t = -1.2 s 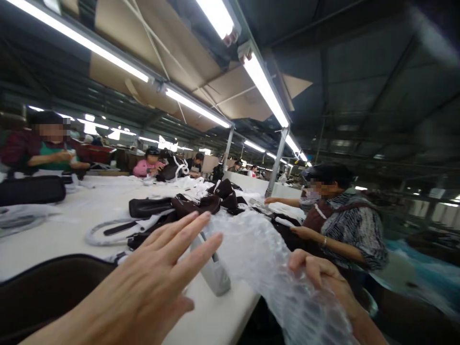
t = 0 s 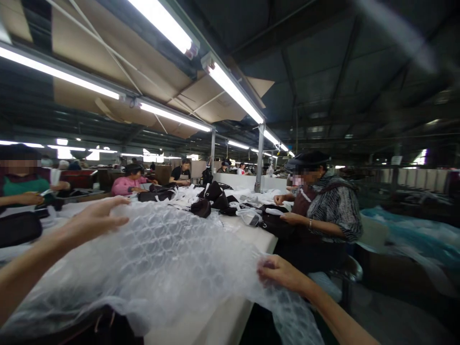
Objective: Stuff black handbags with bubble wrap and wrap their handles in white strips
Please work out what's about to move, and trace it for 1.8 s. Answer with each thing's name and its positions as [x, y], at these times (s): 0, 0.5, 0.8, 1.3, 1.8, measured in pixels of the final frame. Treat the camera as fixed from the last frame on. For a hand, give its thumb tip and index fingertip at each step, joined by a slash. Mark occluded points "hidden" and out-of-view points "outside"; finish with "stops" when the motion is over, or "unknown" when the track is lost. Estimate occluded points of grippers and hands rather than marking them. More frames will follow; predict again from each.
bubble wrap sheet: [165, 268] [186, 285] [200, 284] [212, 286] [194, 294]
right hand: [256, 272]/[262, 279] [259, 297]/[255, 283] [272, 285]/[275, 291] [286, 282]/[290, 288] [261, 291]/[258, 289]

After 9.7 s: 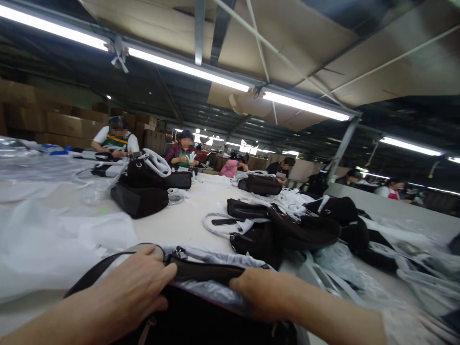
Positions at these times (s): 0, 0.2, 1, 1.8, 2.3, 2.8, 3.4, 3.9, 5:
black handbag with white-wrapped handles: [198, 311] [203, 306] [206, 293] [189, 298] [178, 313] [191, 315] [169, 298] [157, 298] [192, 285]
bubble wrap sheet: [208, 292] [215, 308] [221, 309] stops
left hand: [160, 302]/[165, 294] [150, 309]/[161, 304] unknown
right hand: [256, 318]/[238, 303] [261, 339]/[251, 323] [249, 232]/[246, 236] [228, 201]/[223, 195] [282, 342]/[234, 279] [245, 262]/[242, 281] [181, 258]/[159, 265] [164, 292]/[154, 303] [140, 244]/[157, 239]

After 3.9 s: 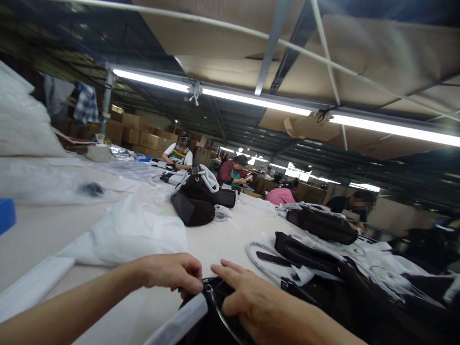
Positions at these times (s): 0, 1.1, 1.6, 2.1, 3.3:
black handbag with white-wrapped handles: [219, 321] [264, 327] outside [245, 331] outside
left hand: [197, 292]/[195, 291] [215, 281]/[217, 290] unknown
right hand: [229, 318]/[219, 326] [233, 262]/[235, 259] [237, 282]/[235, 276] [327, 320]/[346, 334] outside

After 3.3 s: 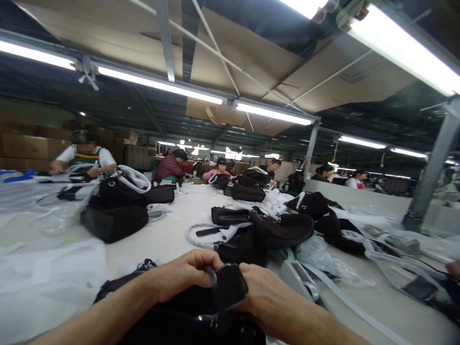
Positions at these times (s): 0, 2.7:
black handbag with white-wrapped handles: [180, 316] [185, 301]
left hand: [222, 285]/[220, 279] [155, 261]/[164, 221]
right hand: [234, 302]/[231, 315] [240, 250]/[236, 250]

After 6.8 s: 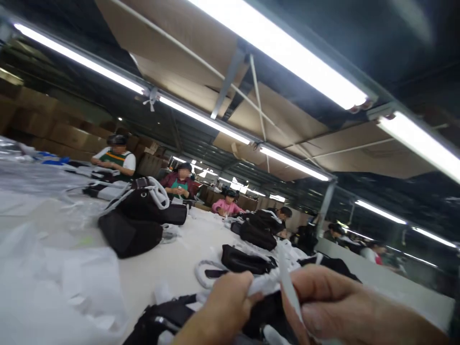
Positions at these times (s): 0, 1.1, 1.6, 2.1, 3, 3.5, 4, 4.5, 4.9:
black handbag with white-wrapped handles: [176, 326] [239, 338] [225, 335] [216, 330] [241, 332] [259, 333] [259, 330] [240, 340] [237, 344]
white wrapping strip: [289, 286] [282, 241] [257, 216] [254, 212] [269, 212] [280, 213] [277, 212] [272, 220] [270, 219]
left hand: [264, 284]/[261, 289] [290, 234]/[268, 237] [265, 214]/[248, 221] [269, 211]/[243, 214] unknown

